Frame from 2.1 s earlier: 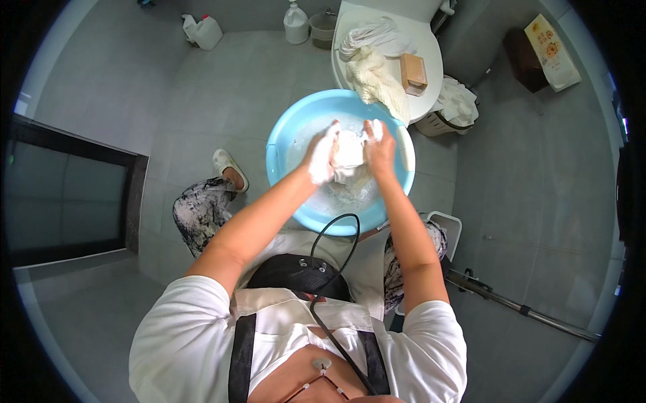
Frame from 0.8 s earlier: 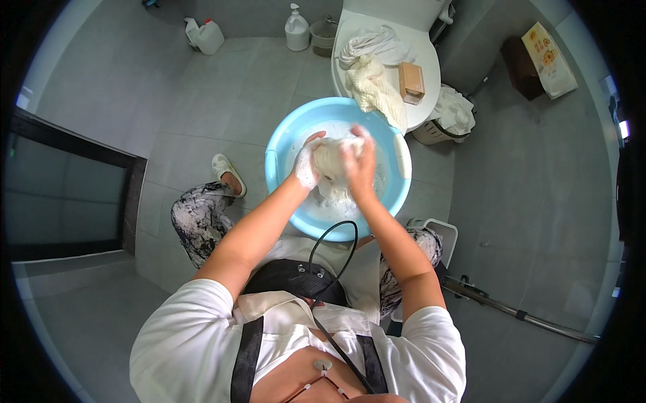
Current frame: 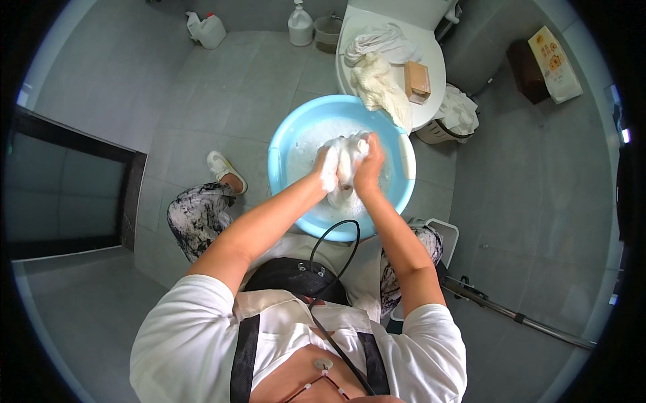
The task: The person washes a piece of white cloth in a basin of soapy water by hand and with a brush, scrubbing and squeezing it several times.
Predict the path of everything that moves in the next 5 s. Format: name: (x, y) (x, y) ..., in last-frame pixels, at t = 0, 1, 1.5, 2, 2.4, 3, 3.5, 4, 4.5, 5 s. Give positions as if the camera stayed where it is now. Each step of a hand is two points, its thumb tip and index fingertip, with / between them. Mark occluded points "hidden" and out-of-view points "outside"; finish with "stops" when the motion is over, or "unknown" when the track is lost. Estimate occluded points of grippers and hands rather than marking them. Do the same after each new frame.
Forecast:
wet white cloth: (346, 166) (352, 160) (344, 159) (340, 159) (351, 172) (356, 162) (350, 162) (350, 153) (338, 164) (350, 162)
left hand: (343, 138)/(352, 144) (332, 157)/(336, 135) (323, 133)/(335, 131) (335, 121)/(342, 131) (339, 137)/(341, 141) (339, 141)/(338, 130) (335, 160)/(340, 155) (329, 139)/(334, 134) (337, 123)/(346, 137) (347, 133)/(359, 140)
right hand: (351, 147)/(358, 145) (360, 158)/(371, 124) (364, 146)/(366, 138) (328, 162)/(336, 148) (360, 136)/(366, 132) (374, 157)/(367, 138) (381, 155)/(382, 130) (373, 145)/(373, 134) (334, 169)/(338, 159) (351, 152)/(360, 142)

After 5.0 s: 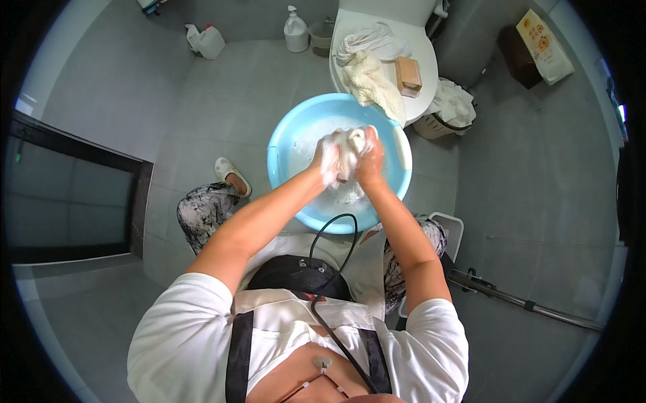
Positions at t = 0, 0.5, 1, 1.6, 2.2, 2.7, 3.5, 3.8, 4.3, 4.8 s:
wet white cloth: (347, 156) (353, 164) (341, 149) (346, 147) (347, 156) (352, 156) (349, 149) (349, 147) (349, 144) (337, 146)
left hand: (343, 129)/(354, 135) (337, 163)/(349, 164) (326, 119)/(334, 115) (327, 126)/(339, 122) (347, 134)/(358, 144) (343, 125)/(352, 130) (339, 140)/(343, 130) (333, 135)/(339, 123) (310, 135)/(324, 121) (333, 116)/(341, 130)
right hand: (348, 147)/(355, 137) (373, 159)/(377, 142) (376, 141)/(372, 119) (370, 127)/(369, 122) (340, 147)/(347, 144) (370, 123)/(374, 130) (395, 123)/(368, 117) (376, 139)/(367, 128) (397, 119)/(384, 111) (331, 138)/(340, 133)

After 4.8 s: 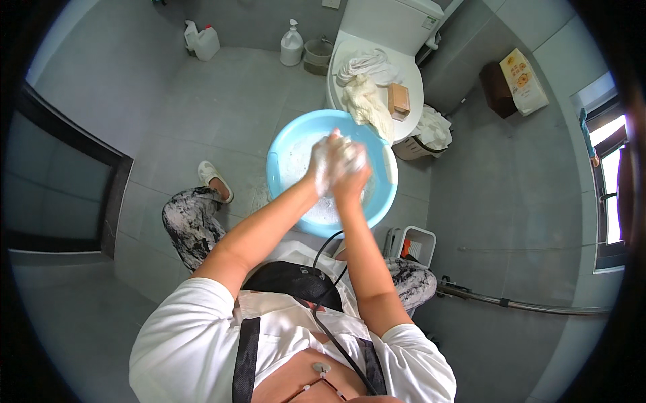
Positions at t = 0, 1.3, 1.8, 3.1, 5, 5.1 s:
left hand: (339, 130)/(345, 144) (333, 137)/(337, 139) (333, 126)/(341, 128) (347, 119)/(352, 129) (336, 114)/(338, 128) (330, 108)/(333, 123)
right hand: (336, 151)/(343, 147) (378, 165)/(378, 151) (375, 144)/(368, 142) (356, 133)/(363, 132) (375, 131)/(380, 127) (375, 133)/(380, 128)

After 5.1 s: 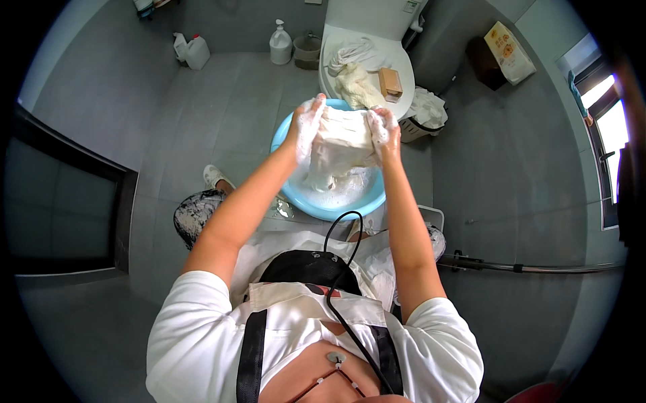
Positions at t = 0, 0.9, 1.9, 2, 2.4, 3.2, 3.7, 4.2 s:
wet white cloth: (343, 141) (344, 153) (343, 149) (333, 153) (344, 147) (346, 153) (350, 150) (345, 152)
left hand: (324, 97)/(328, 110) (332, 136)/(333, 132) (343, 125)/(355, 132) (332, 120)/(346, 129) (338, 122)/(346, 131) (322, 113)/(327, 123) (331, 133)/(341, 133) (341, 123)/(352, 127)
right hand: (370, 116)/(374, 112) (375, 132)/(369, 135) (350, 128)/(359, 117) (332, 144)/(338, 131) (346, 132)/(357, 119) (360, 155)/(363, 145) (372, 127)/(379, 126) (348, 137)/(352, 135)

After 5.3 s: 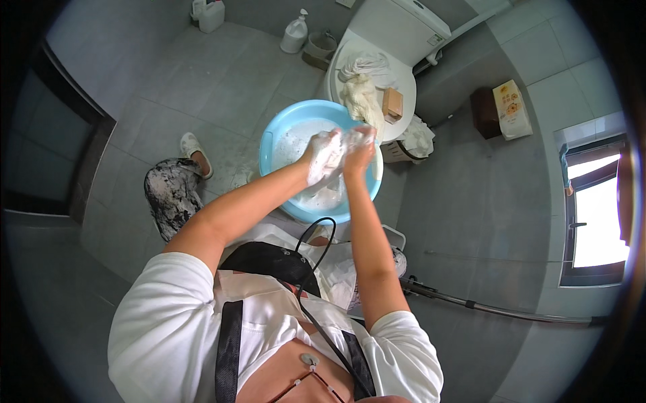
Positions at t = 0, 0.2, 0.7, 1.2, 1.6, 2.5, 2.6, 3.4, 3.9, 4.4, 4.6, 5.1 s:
wet white cloth: (337, 156) (335, 152) (331, 160) (345, 152) (351, 153) (338, 154) (333, 152) (339, 151) (326, 155) (321, 152) (316, 153) (325, 157)
left hand: (338, 126)/(340, 139) (324, 109)/(328, 121) (322, 152)/(333, 153) (338, 139)/(340, 130) (325, 162)/(332, 144) (332, 111)/(339, 108) (329, 107)/(336, 104) (341, 121)/(346, 134) (326, 112)/(329, 125) (314, 128)/(320, 138) (313, 115)/(314, 133) (327, 130)/(327, 144)
right hand: (352, 135)/(359, 129) (355, 134)/(361, 131) (371, 141)/(367, 128) (386, 159)/(380, 133) (386, 150)/(381, 139) (358, 133)/(367, 115) (337, 141)/(342, 124) (352, 127)/(354, 125) (331, 144)/(339, 136) (329, 135)/(337, 130) (324, 144)/(329, 138) (335, 132)/(339, 129)

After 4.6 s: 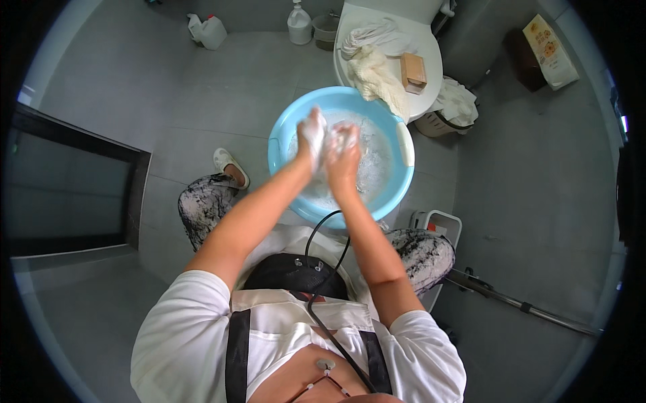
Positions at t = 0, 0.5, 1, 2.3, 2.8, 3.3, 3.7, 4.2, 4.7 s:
wet white cloth: (329, 149) (337, 152) (324, 146) (342, 145) (346, 146) (345, 153) (341, 149) (347, 145) (337, 142)
left hand: (317, 108)/(323, 127) (331, 121)/(336, 137) (319, 106)/(322, 122) (310, 125)/(317, 118) (338, 126)/(352, 130) (323, 119)/(331, 126) (308, 129)/(314, 121) (311, 136)/(322, 126) (309, 127)/(318, 106)
right hand: (334, 137)/(339, 129) (344, 121)/(347, 117) (330, 136)/(335, 128) (387, 126)/(376, 124) (348, 130)/(355, 127) (370, 125)/(376, 124) (382, 132)/(379, 121) (385, 134)/(381, 123) (377, 147)/(376, 131)

